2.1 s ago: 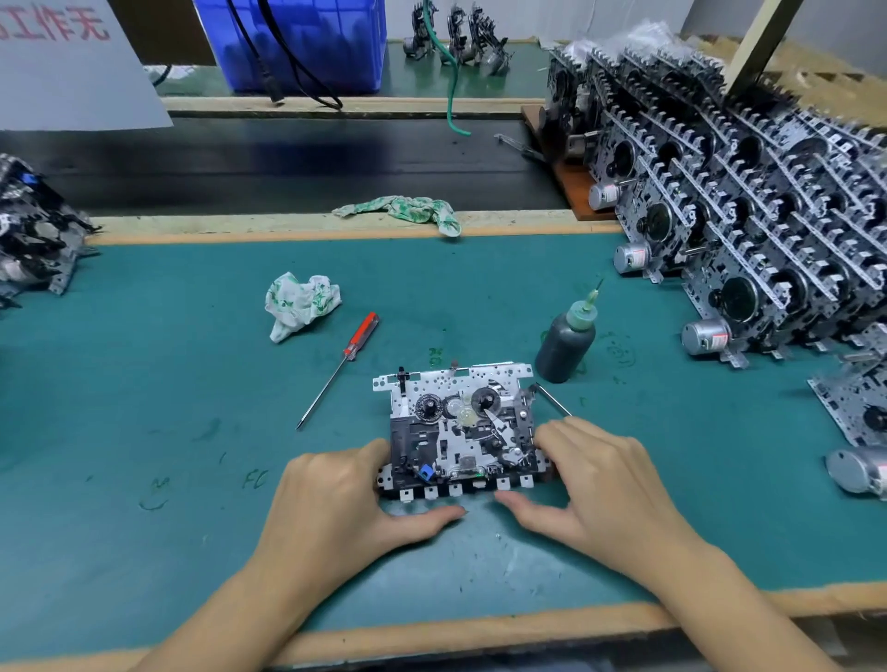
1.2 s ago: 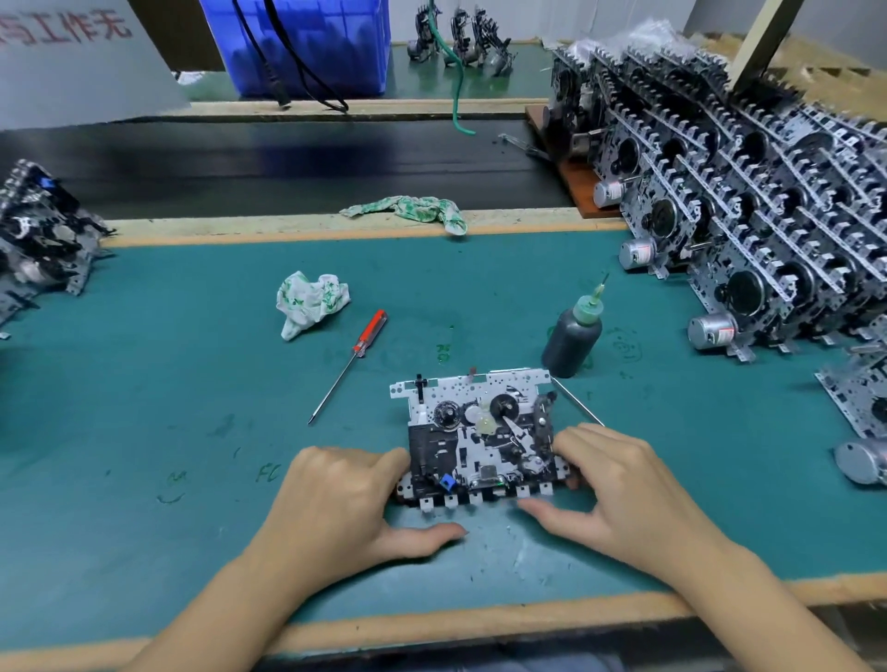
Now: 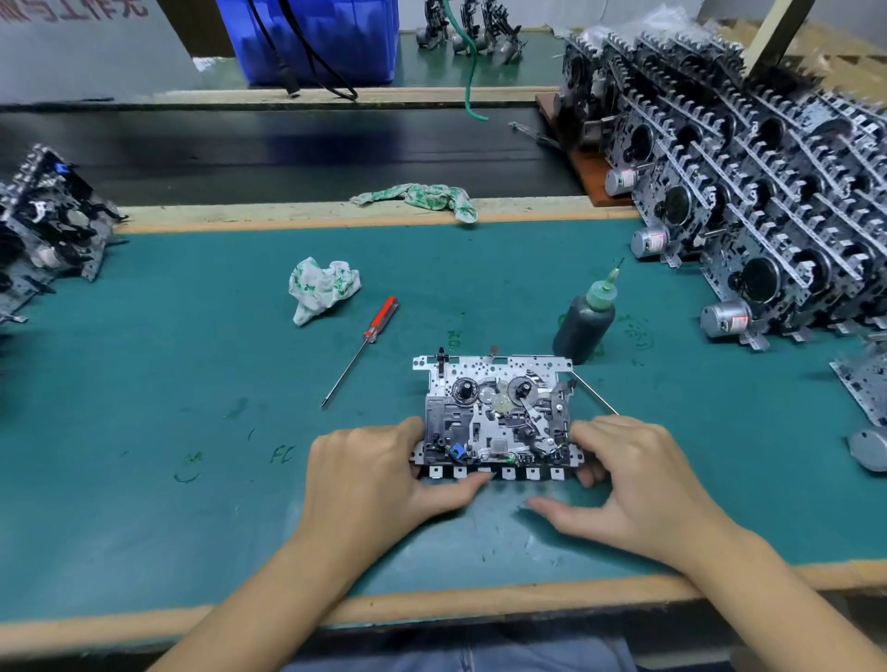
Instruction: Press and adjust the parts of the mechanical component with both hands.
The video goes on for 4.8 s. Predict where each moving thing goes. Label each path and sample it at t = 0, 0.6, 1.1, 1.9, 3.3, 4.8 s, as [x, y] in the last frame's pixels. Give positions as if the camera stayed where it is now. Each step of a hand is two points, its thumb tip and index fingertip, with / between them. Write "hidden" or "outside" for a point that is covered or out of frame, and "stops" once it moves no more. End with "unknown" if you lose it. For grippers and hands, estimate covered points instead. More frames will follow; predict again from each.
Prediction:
metal cassette mechanism with motor: [496, 417] [497, 421] [486, 434] [503, 427] [504, 425] [483, 426]
left hand: [484, 472]/[402, 474] [492, 503]/[401, 484] [430, 375]/[366, 444] [551, 395]/[551, 390] [548, 395]/[550, 385] [475, 400]/[475, 393]
right hand: [529, 491]/[589, 480] [529, 478]/[597, 481] [544, 386]/[574, 477] [503, 441]/[505, 397] [517, 449]/[515, 386] [498, 400]/[538, 398]

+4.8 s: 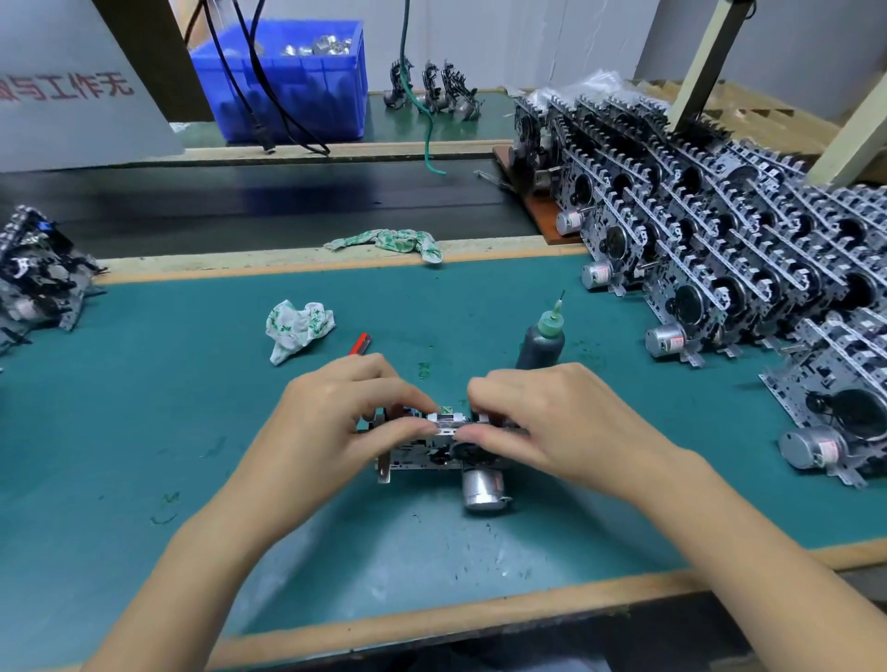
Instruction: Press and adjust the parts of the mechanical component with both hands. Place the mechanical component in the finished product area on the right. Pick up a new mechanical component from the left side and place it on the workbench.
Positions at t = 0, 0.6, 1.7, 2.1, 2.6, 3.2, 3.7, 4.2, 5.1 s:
metal cassette mechanism with motor: [446, 446] [817, 426] hidden hidden hidden [775, 408] stops
metal cassette mechanism with motor: hidden hidden hidden outside outside [452, 408] [470, 454] stops
left hand: [438, 423]/[439, 416] [824, 362]/[812, 356] [255, 380]/[260, 388] outside outside [470, 417]/[461, 444] [458, 538]/[434, 384] [460, 518]/[445, 383] [473, 534]/[443, 379]
right hand: [458, 421]/[496, 418] [840, 395]/[873, 436] [239, 368]/[258, 360] outside outside [510, 421]/[494, 398] [510, 508]/[519, 471] [515, 493]/[538, 462] [499, 514]/[464, 381]

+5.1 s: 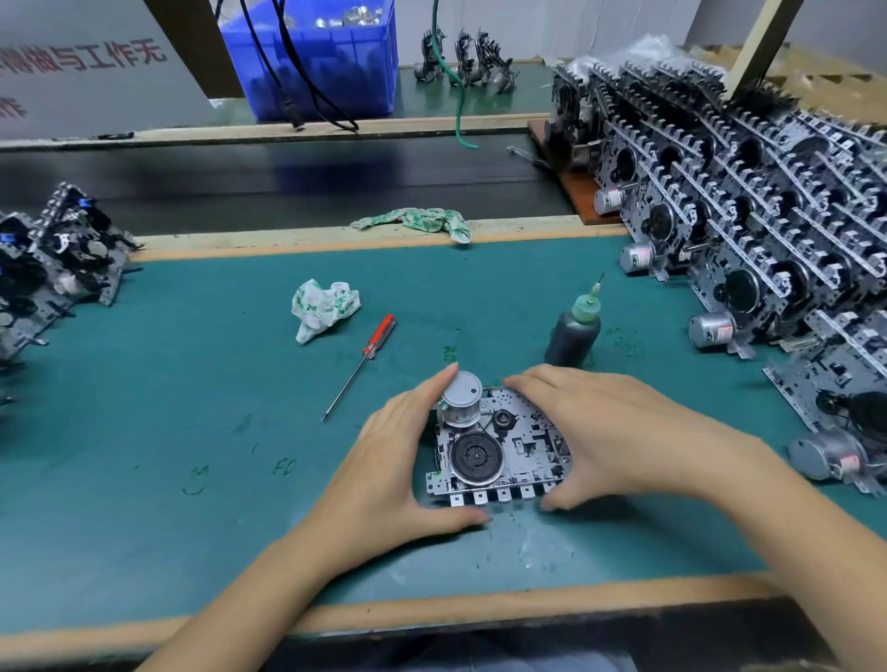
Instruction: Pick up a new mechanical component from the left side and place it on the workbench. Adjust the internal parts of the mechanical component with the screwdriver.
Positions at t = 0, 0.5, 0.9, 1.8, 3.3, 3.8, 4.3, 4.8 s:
metal cassette mechanism with motor: [502, 446] [480, 399] [454, 406] [456, 406] [460, 401] [456, 399] [463, 449] [477, 422]
green-handled screwdriver: [586, 410] [586, 410] [586, 410] [558, 449] [598, 441] [603, 410] [584, 403] [565, 395]
left hand: [497, 524]/[471, 363] [406, 369]/[488, 391] [398, 342]/[508, 370] [417, 339]/[506, 374] [402, 334]/[495, 372] [406, 335]/[504, 374] [482, 366]/[527, 417] [467, 482]/[396, 472]
right hand: [524, 505]/[491, 366] [502, 495]/[443, 433] [486, 471]/[495, 466] [491, 409]/[523, 463] [539, 368]/[559, 424] [568, 354]/[568, 395] [516, 480]/[525, 400] [513, 466]/[556, 442]

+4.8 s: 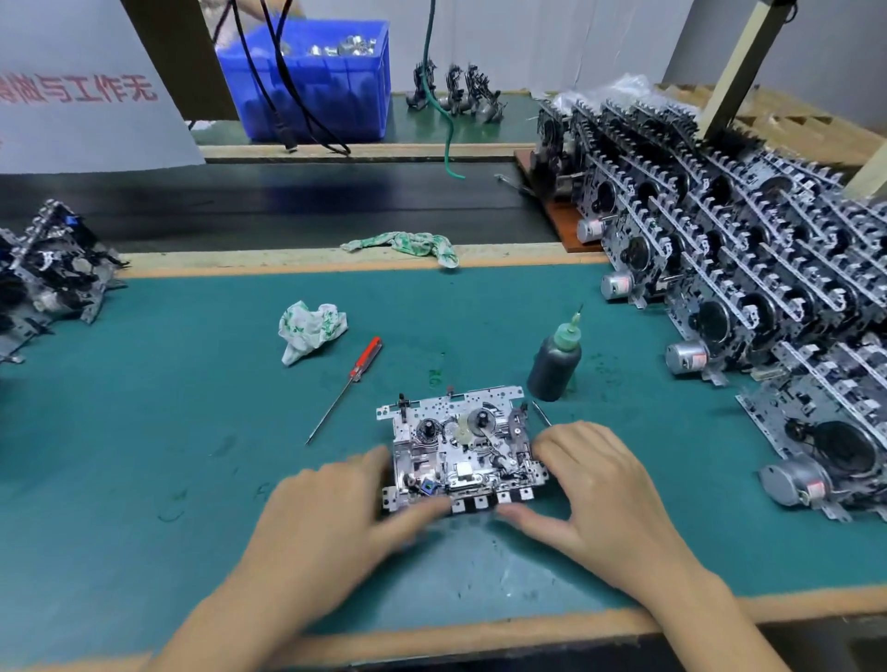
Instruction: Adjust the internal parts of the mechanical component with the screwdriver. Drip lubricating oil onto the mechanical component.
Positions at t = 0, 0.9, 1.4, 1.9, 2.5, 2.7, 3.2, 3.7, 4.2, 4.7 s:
metal cassette mechanism with motor: [460, 449] [468, 449] [475, 448] [473, 448] [480, 455] [480, 454] [481, 463] [447, 436] stops
dark oil bottle with green nozzle: [556, 362] [556, 362] [556, 362] [556, 362] [556, 362] [556, 362] [556, 362] [562, 365] [595, 394] [618, 440]
left hand: [449, 511]/[379, 499] [455, 496]/[378, 513] [460, 527]/[386, 512] [448, 501]/[381, 516] [470, 514]/[395, 509] [482, 547]/[394, 514] [481, 531]/[391, 530] [460, 496]/[385, 517] [471, 505]/[383, 522] [459, 503]/[379, 522]
right hand: [495, 493]/[538, 468] [491, 514]/[537, 485] [491, 492]/[555, 485] [498, 501]/[549, 481] [502, 515]/[556, 497] [506, 500]/[558, 489] [508, 506]/[563, 495] [528, 381]/[554, 343] [556, 403]/[607, 356] [600, 434]/[602, 430]

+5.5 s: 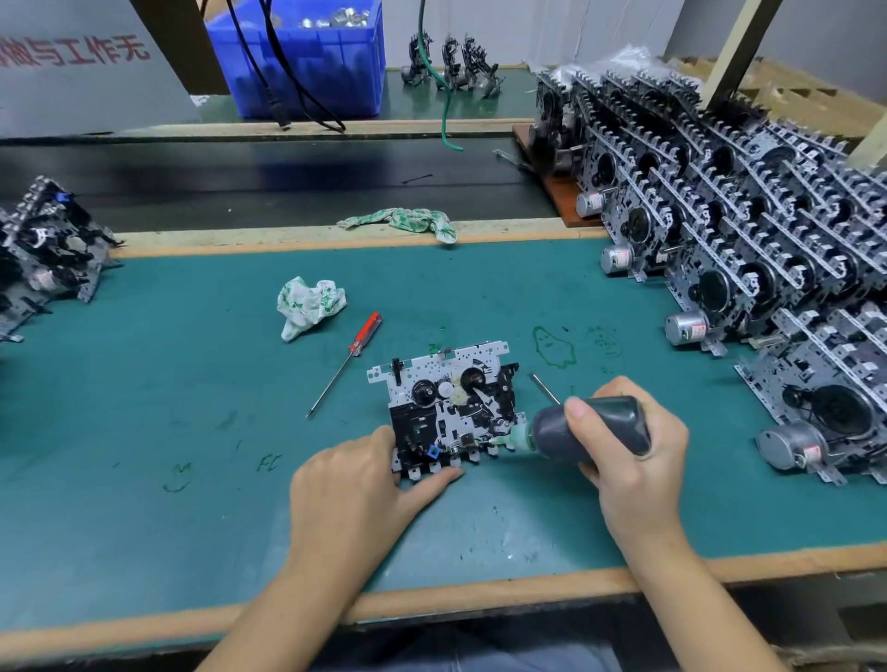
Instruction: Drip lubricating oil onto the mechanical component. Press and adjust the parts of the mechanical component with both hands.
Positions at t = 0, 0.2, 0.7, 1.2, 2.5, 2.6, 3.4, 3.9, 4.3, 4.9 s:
metal cassette mechanism with motor: [450, 409] [450, 410] [449, 409] [448, 406] [452, 391] [451, 391] [458, 396] [459, 422] [455, 444] [474, 457]
dark oil bottle with green nozzle: [585, 430] [581, 430] [586, 429] [616, 358] [579, 337] stops
left hand: [460, 468]/[387, 489] [460, 468]/[384, 489] [461, 469]/[390, 486] [461, 464]/[377, 493] [430, 439]/[369, 453] [428, 440]/[368, 454] [463, 466]/[400, 460] [411, 384]/[352, 436] [400, 397]/[335, 462] [504, 435]/[494, 425]
right hand: [573, 401]/[593, 436] [568, 402]/[586, 437] [574, 402]/[594, 438] [599, 356]/[630, 349] [482, 460]/[531, 435] [484, 461]/[532, 438] [477, 443]/[546, 444] [511, 394]/[553, 463] [499, 391]/[571, 453] [477, 478]/[473, 425]

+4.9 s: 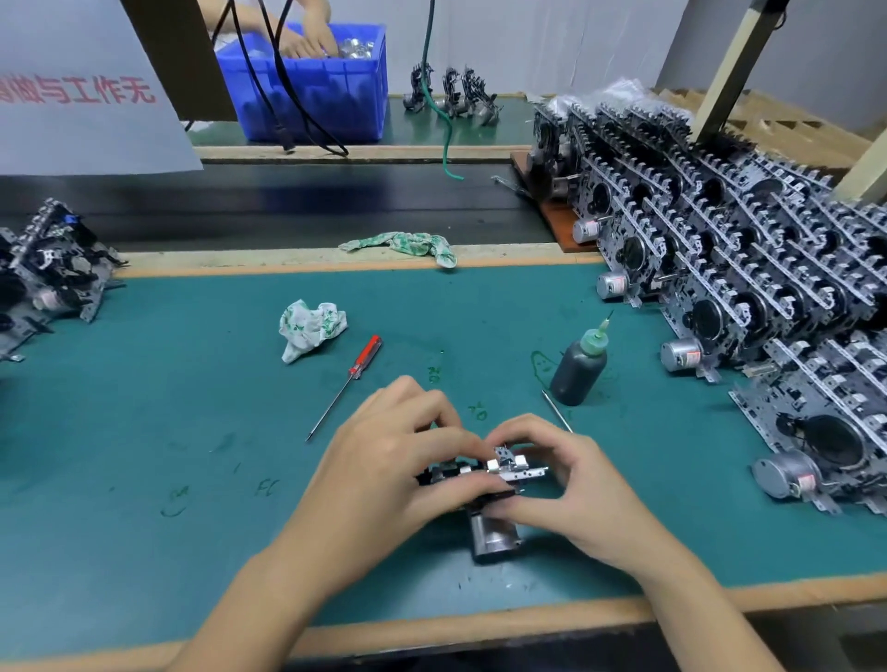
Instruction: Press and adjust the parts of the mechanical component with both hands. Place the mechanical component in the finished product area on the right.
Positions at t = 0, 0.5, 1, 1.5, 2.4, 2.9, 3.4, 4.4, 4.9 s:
metal cassette mechanism with motor: [474, 488] [476, 494] [476, 495] [476, 496] [480, 497] [482, 492] [460, 492] [789, 460] [775, 445]
left hand: [504, 467]/[494, 455] [506, 463]/[490, 468] [505, 466]/[484, 472] [507, 467]/[486, 472] [505, 465]/[492, 468] [511, 463]/[504, 463] [463, 472]/[458, 462] [766, 414]/[792, 377] [720, 439]/[783, 356]
right hand: [477, 509]/[473, 455] [476, 517]/[480, 464] [481, 519]/[479, 456] [513, 519]/[524, 472] [482, 520]/[475, 469] [514, 507]/[528, 496] [455, 489]/[506, 464] [783, 422]/[852, 465] [784, 406]/[840, 437]

